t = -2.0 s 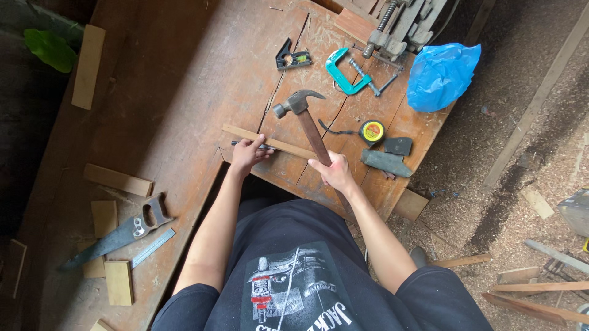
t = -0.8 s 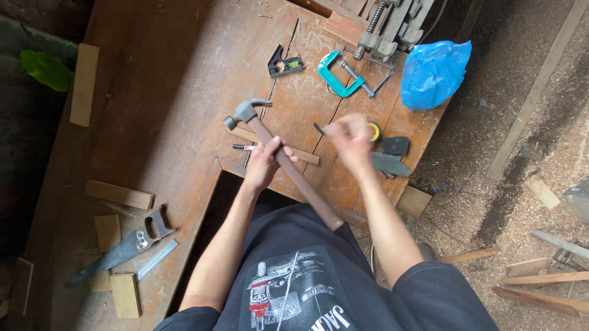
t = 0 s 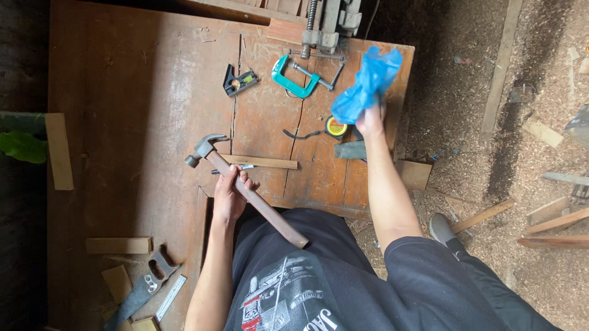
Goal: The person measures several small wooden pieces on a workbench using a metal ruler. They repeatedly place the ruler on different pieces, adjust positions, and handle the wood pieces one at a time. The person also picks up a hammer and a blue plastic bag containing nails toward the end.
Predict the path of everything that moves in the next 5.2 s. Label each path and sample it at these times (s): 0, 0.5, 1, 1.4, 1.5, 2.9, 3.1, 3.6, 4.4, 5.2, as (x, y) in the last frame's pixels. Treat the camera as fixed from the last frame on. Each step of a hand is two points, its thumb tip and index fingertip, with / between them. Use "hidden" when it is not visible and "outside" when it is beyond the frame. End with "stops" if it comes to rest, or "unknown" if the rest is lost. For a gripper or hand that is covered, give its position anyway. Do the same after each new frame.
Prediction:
claw hammer with wooden handle: (239, 185) (239, 192) (251, 182) (251, 184) (250, 185) (244, 191) (246, 192) (245, 191) (229, 172) (232, 171)
blue plastic bag of nails: (367, 85) (279, 142) (270, 156) (279, 154) (283, 151) (279, 154) (280, 156) (287, 160) (286, 150) (286, 150)
left hand: (231, 167)/(239, 170) (236, 169)/(240, 175) (266, 161)/(259, 165) (263, 168)/(259, 165) (261, 168)/(257, 165) (262, 176)/(256, 175) (263, 175)/(255, 175) (262, 176)/(251, 174) (243, 155)/(238, 162) (241, 161)/(226, 169)
right hand: (370, 86)/(367, 76) (283, 142)/(291, 119) (279, 148)/(278, 144) (303, 135)/(304, 133) (314, 132)/(317, 127) (266, 145)/(268, 140) (270, 145)/(269, 142) (288, 161)/(286, 156) (287, 132)/(278, 136) (281, 143)/(277, 132)

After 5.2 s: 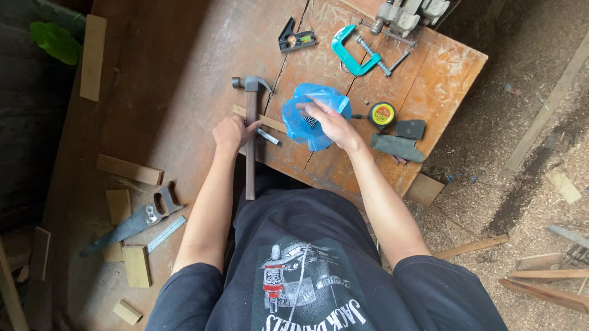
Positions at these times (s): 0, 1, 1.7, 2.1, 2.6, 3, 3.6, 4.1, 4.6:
claw hammer with wooden handle: (251, 131) (266, 120) stops
left hand: (261, 122)/(244, 129) (297, 134)/(274, 118) (286, 114)/(294, 114) (292, 117)/(296, 105) (297, 114)/(289, 108) (288, 110)/(295, 107) (294, 116)/(293, 108) (306, 116)/(295, 115) (312, 123)/(303, 121)
right hand: (310, 107)/(305, 95) (333, 119)/(348, 100) (339, 101)/(330, 100) (327, 107)/(340, 90) (330, 116)/(330, 103) (340, 106)/(336, 98) (331, 99)/(332, 98) (327, 119)/(331, 102) (325, 118)/(328, 108)

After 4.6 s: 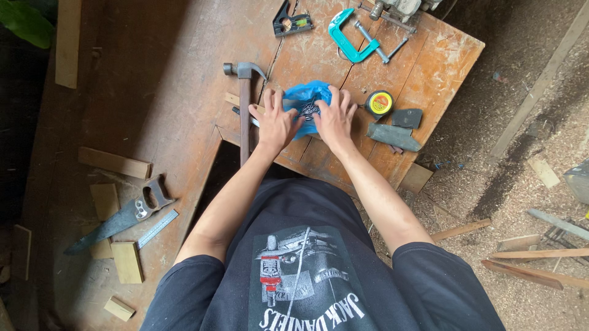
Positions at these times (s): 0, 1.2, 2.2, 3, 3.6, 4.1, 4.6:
left hand: (301, 121)/(292, 119) (294, 123)/(297, 112) (304, 116)/(303, 118) (303, 112)/(300, 111) (303, 113)/(299, 116) (299, 120)/(299, 102) (297, 123)/(298, 111)
right hand: (314, 117)/(318, 106) (321, 109)/(324, 110) (327, 111)/(332, 112) (332, 108)/(338, 109) (339, 105)/(342, 101) (314, 120)/(314, 111) (315, 113)/(316, 111)

